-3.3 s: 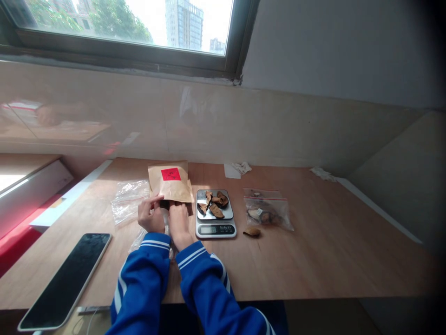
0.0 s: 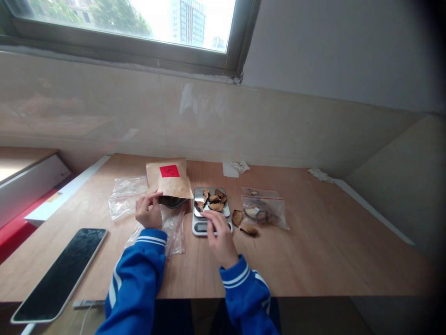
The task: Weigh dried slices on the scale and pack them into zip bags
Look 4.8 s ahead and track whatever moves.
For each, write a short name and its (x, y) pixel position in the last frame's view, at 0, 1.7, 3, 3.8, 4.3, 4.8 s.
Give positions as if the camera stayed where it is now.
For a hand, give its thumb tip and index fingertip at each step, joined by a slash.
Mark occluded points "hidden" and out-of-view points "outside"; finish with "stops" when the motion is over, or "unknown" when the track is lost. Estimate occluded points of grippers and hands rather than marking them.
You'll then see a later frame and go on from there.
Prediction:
tan dried slice: (216, 207) (216, 207) (237, 213) (247, 215) stops

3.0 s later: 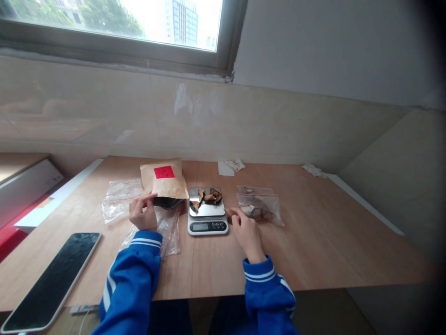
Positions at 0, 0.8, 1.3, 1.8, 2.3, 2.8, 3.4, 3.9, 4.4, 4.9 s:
pointed brown dried slice: (194, 207) (194, 207) (194, 207) (194, 206) (193, 206) (211, 206) (232, 205) (206, 217) (194, 203) (194, 203)
right hand: (235, 215)/(230, 208) (216, 212)/(207, 207) (229, 225)/(218, 222) (196, 219)/(190, 206) (190, 214)/(187, 207) (233, 203)/(233, 198) (237, 223)/(231, 216) (215, 215)/(208, 209) (223, 225)/(210, 216) (246, 234)/(239, 225)

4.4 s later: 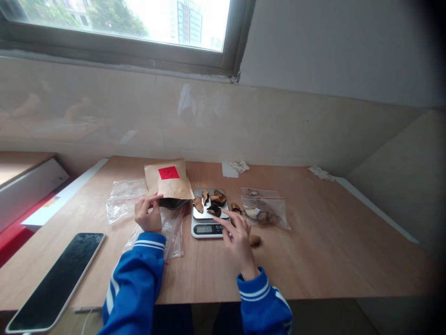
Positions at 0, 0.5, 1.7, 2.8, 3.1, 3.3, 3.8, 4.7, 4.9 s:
dark curled dried slice: (220, 197) (220, 197) (220, 197) (229, 189) (235, 189) (240, 189) stops
right hand: (228, 227)/(214, 218) (251, 237)/(243, 228) (246, 234)/(243, 227) (234, 194)/(234, 197) unknown

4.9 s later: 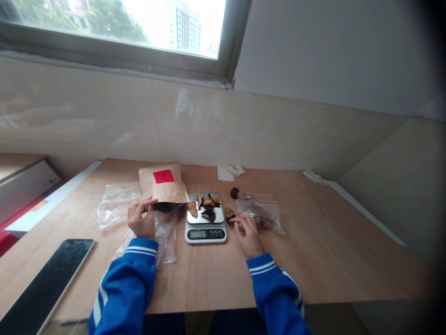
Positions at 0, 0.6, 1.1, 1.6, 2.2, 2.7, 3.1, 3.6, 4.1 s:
clear zip bag: (164, 238) (164, 238) (164, 238) (164, 238) (156, 231) (165, 229) (176, 232) (186, 224) (176, 219)
left hand: (152, 202)/(155, 200) (152, 202)/(155, 200) (151, 202)/(155, 200) (146, 200)/(150, 196) (162, 236)/(163, 226) (170, 244)/(170, 239) (181, 247)/(178, 226) (166, 222)/(168, 215) (165, 220)/(158, 215)
right hand: (237, 224)/(231, 222) (235, 224)/(229, 217) (226, 224)/(220, 214) (236, 221)/(228, 210) (240, 224)/(236, 214) (207, 237)/(205, 230) (184, 233)/(181, 237) (215, 216)/(210, 224) (219, 222)/(216, 218)

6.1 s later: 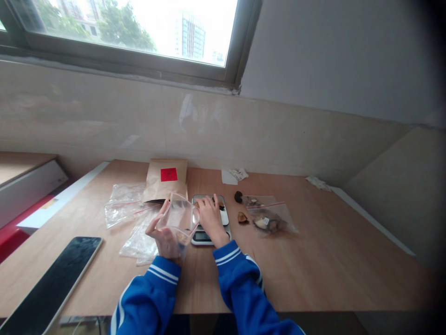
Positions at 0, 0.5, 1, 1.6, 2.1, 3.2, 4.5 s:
clear zip bag: (177, 225) (176, 224) (173, 226) (176, 225) (175, 225) (207, 237) (221, 249)
pointed brown dried slice: hidden (203, 182) (180, 211) hidden hidden hidden hidden
left hand: (167, 229)/(162, 221) (165, 226)/(161, 218) (164, 224)/(160, 218) (162, 221)/(159, 216) (162, 221)/(160, 215) (182, 224)/(184, 218) (196, 235)/(200, 230)
right hand: (194, 208)/(195, 202) (203, 184)/(201, 176) (185, 192)/(179, 185) (209, 202)/(210, 194) (183, 195)/(186, 187) (229, 232)/(219, 219) (255, 240)/(246, 236)

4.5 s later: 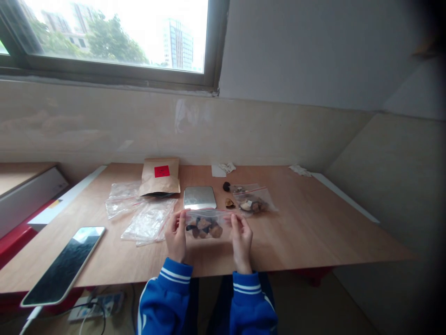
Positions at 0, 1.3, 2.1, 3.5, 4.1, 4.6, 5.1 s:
clear zip bag: (206, 226) (205, 229) (205, 228) (205, 234) stops
left hand: (184, 215)/(188, 213) (184, 221)/(185, 220) (190, 223)/(189, 219) (195, 228)/(195, 228) (200, 230)/(199, 227) (198, 230)/(198, 228) (201, 232)/(201, 230)
right hand: (234, 217)/(229, 216) (229, 218)/(225, 219) (225, 220)/(224, 218) (219, 224)/(219, 224) (214, 226)/(210, 225) (214, 225)/(211, 225) (209, 229)/(208, 229)

